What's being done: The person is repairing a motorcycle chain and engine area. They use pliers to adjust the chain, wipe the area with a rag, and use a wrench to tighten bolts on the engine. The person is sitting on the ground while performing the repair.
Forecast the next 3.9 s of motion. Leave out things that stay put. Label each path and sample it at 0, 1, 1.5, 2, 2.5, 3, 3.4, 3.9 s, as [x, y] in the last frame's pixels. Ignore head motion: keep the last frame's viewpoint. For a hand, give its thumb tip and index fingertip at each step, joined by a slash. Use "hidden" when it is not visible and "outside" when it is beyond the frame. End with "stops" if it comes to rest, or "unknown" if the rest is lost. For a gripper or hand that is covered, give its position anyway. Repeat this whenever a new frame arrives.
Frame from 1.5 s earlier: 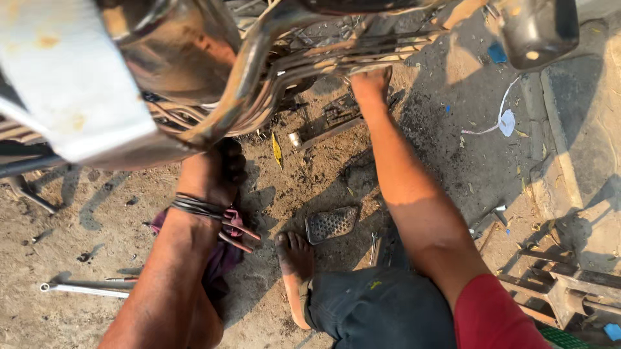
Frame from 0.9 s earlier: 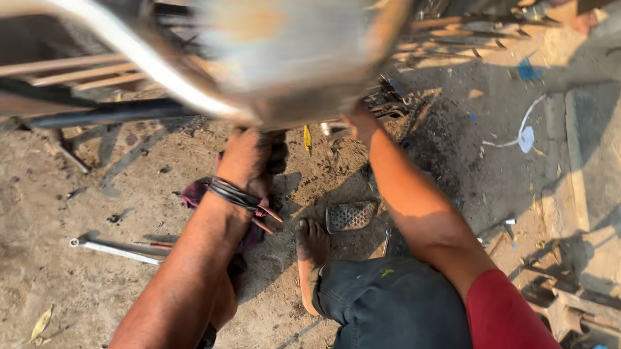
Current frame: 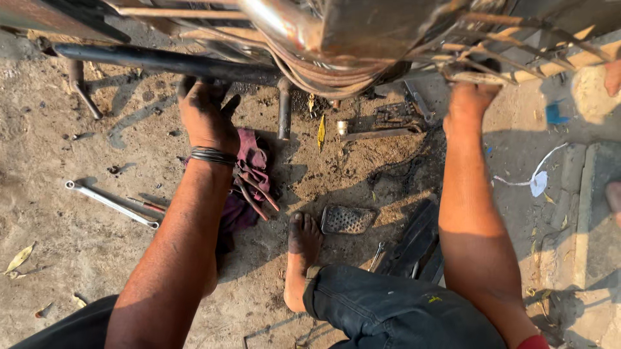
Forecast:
maroon cloth rag: [243, 184] [243, 184] [230, 239] outside outside outside outside outside
left hand: [206, 88]/[196, 69] [256, 206]/[229, 175] [234, 219]/[233, 212] outside/[322, 334] outside outside outside/[461, 338] outside
right hand: [458, 64]/[482, 49] [438, 77]/[456, 64] [409, 163]/[422, 141] outside/[387, 296] [432, 281]/[422, 261] outside outside [585, 236]/[565, 228]

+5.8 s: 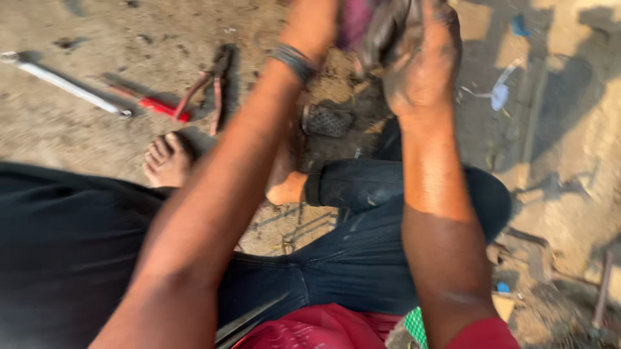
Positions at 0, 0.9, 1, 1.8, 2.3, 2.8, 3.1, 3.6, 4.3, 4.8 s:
maroon cloth rag: [357, 24] [279, 2] [320, 34] [306, 61] [239, 128] stops
long silver ring wrench: [66, 84] [66, 84] [66, 84] [66, 84] [86, 80] [128, 29] [306, 38] [387, 30] [364, 15] [369, 27]
left hand: outside outside outside [143, 52]/[125, 50] [117, 94]/[105, 97] [166, 46]/[156, 43] [301, 78]/[298, 62] outside outside outside
right hand: [422, 8]/[401, 19] outside outside [326, 10]/[326, 31] [253, 92]/[266, 77] [265, 65]/[276, 61] [318, 18]/[324, 14] [395, 2]/[397, 2] outside outside

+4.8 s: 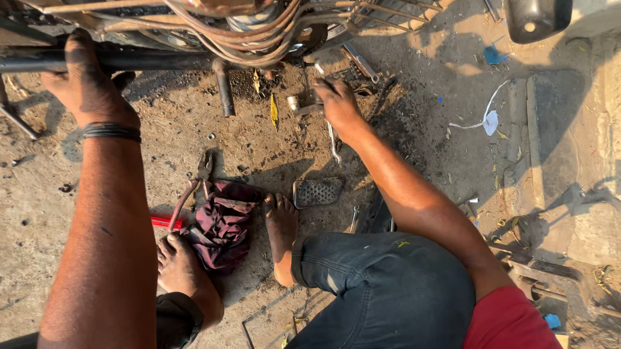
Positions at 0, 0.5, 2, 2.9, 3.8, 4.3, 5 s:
long silver ring wrench: [328, 114] [338, 105] [310, 97] [309, 107] [319, 106] [318, 107] [327, 107]
left hand: [78, 39]/[60, 37] [85, 38]/[69, 37] [80, 37]/[55, 38] [86, 31]/[70, 38] [87, 31]/[70, 35] [90, 33]/[73, 38] [118, 26]/[111, 34]
right hand: [319, 86]/[317, 96] [341, 112]/[340, 115] [307, 77]/[308, 88] [310, 74]/[307, 84] [318, 78]/[314, 85] [320, 77]/[317, 84] [331, 66]/[335, 63]

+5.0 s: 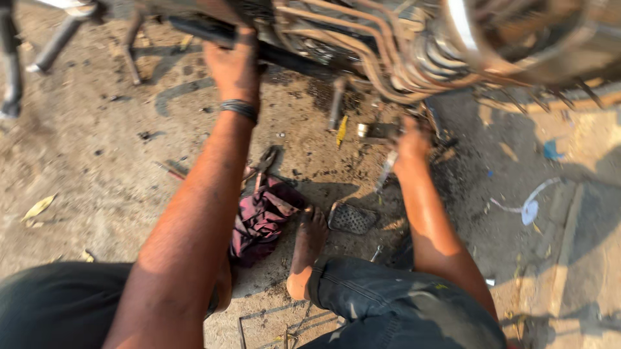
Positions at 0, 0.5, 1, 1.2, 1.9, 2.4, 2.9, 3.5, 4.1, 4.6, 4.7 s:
long silver ring wrench: [392, 157] [399, 152] [396, 151] [386, 153] [383, 134] [405, 160] [400, 159] [395, 127] [398, 158] [402, 160] [395, 155]
left hand: [247, 29]/[234, 32] [260, 24]/[239, 17] [253, 25]/[232, 15] [247, 24]/[233, 22] [245, 21]/[232, 19] [242, 21]/[228, 16] [240, 21]/[221, 16] [243, 21]/[231, 17] [243, 21]/[234, 18] [244, 19]/[230, 16] [242, 21]/[228, 16]
right hand: [403, 118]/[406, 116] [410, 115]/[405, 116] [408, 121]/[404, 130] [404, 120]/[398, 126] [402, 120]/[397, 119] [408, 126]/[400, 134] [404, 128]/[398, 130] [399, 120]/[394, 125] [401, 127]/[396, 131] [403, 129]/[399, 140] [401, 124]/[395, 134]

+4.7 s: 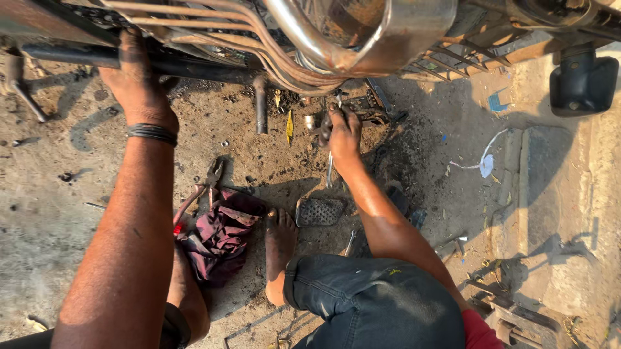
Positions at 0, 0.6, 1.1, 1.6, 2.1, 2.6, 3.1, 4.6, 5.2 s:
long silver ring wrench: [334, 141] [326, 107] [341, 143] [357, 143] [343, 139] [344, 119] [342, 105] [356, 139] [343, 131]
left hand: [128, 35]/[118, 31] [132, 34]/[129, 36] [132, 36]/[123, 36] [158, 43]/[140, 43] [159, 26]/[148, 24] [161, 29]/[149, 25] [164, 23]/[151, 24] [153, 31]/[139, 28] [148, 32]/[132, 31]
right hand: [332, 109]/[329, 120] [333, 104]/[334, 109] [337, 107]/[332, 113] [350, 108]/[346, 106] [345, 103]/[345, 105] [348, 97]/[345, 101] [350, 95]/[350, 91] [351, 102]/[348, 105] [348, 105]/[341, 113]

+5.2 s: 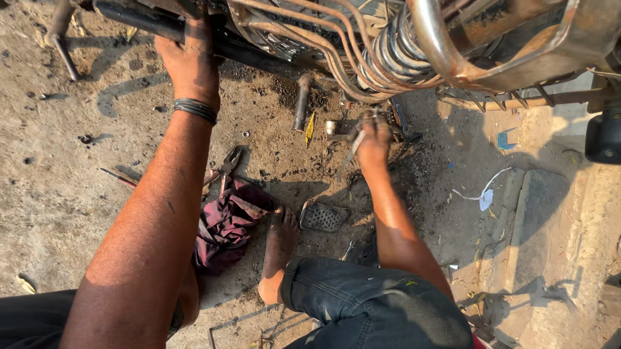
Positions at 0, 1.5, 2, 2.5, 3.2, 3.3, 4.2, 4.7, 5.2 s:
long silver ring wrench: [357, 143] [351, 120] [350, 118] [366, 156] [348, 120] [350, 128] [368, 157] stops
right hand: [366, 119]/[358, 126] [360, 113]/[361, 115] [360, 116]/[361, 124] [366, 127]/[363, 133] [360, 115]/[365, 113] [364, 119]/[363, 125] [365, 122]/[362, 133] [374, 122]/[366, 129] [369, 122]/[362, 123]

